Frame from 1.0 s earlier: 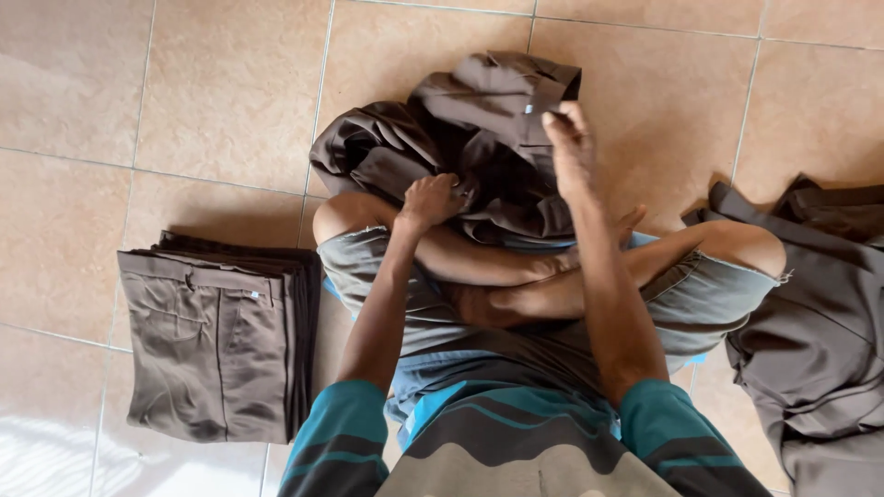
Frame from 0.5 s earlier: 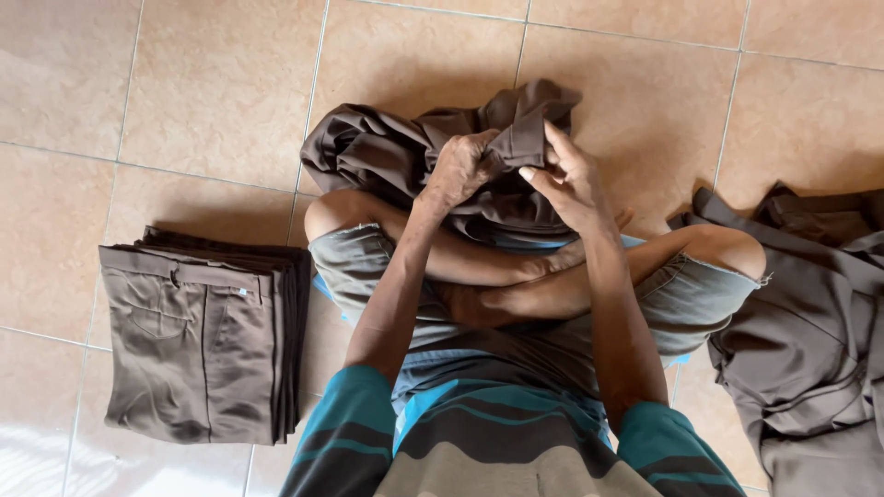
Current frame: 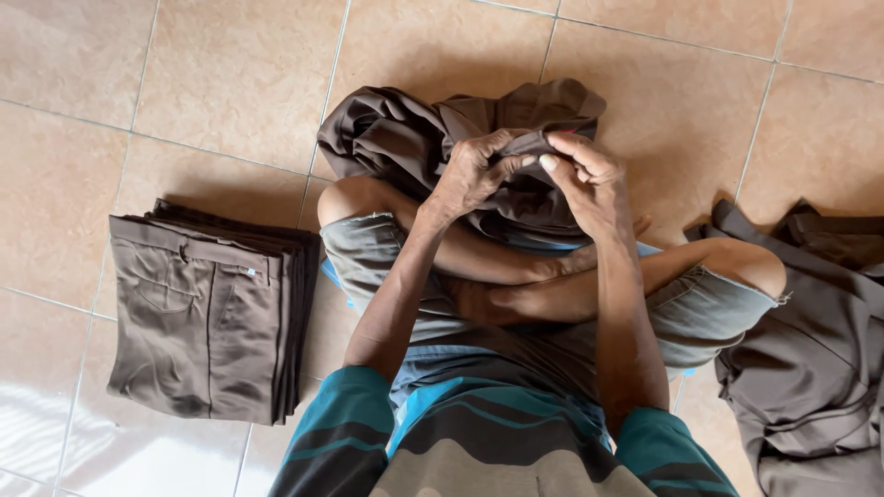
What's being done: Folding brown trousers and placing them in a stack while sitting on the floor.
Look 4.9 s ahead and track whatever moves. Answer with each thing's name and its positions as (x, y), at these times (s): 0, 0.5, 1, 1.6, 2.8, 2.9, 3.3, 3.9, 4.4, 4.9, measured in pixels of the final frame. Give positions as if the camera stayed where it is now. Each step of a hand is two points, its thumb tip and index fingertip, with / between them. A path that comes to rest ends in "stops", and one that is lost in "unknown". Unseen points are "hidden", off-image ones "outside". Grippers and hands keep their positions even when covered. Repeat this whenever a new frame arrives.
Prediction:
brown trousers: (470, 152) (467, 162) (474, 150) (480, 153) (485, 158) (483, 157) (472, 160) (480, 157) (517, 126) (523, 137)
left hand: (537, 160)/(539, 132) (507, 133)/(507, 154) (394, 119)/(400, 119) (563, 135)/(563, 123) (547, 136)/(566, 136) (543, 136)/(558, 145) (566, 183)/(573, 147) (613, 202)/(639, 160) (471, 26)/(455, 10) (432, 69)/(420, 69)
right hand: (546, 161)/(550, 139) (541, 149)/(529, 127) (549, 210)/(587, 230) (555, 147)/(574, 141) (574, 177)/(570, 155) (574, 178)/(570, 157) (569, 166)/(562, 148) (384, 175)/(407, 132) (538, 181)/(532, 179) (458, 212)/(458, 191)

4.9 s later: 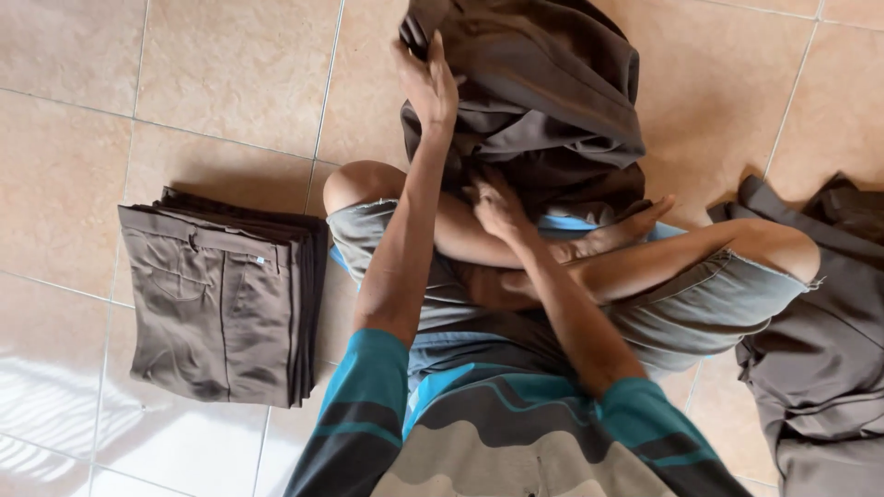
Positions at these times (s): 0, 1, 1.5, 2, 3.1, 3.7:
brown trousers: (532, 108) (600, 85) (587, 104) (584, 105) (599, 125) (591, 125)
left hand: (433, 37)/(420, 37) (379, 93)/(370, 97) (357, 97)/(348, 101) (359, 100)/(360, 100) (366, 103)/(358, 97) (358, 103)/(347, 97)
right hand: (465, 190)/(465, 168) (707, 156)/(715, 146) (597, 95)/(586, 76) (545, 146)/(543, 142) (580, 134)/(594, 157) (586, 106)/(597, 94)

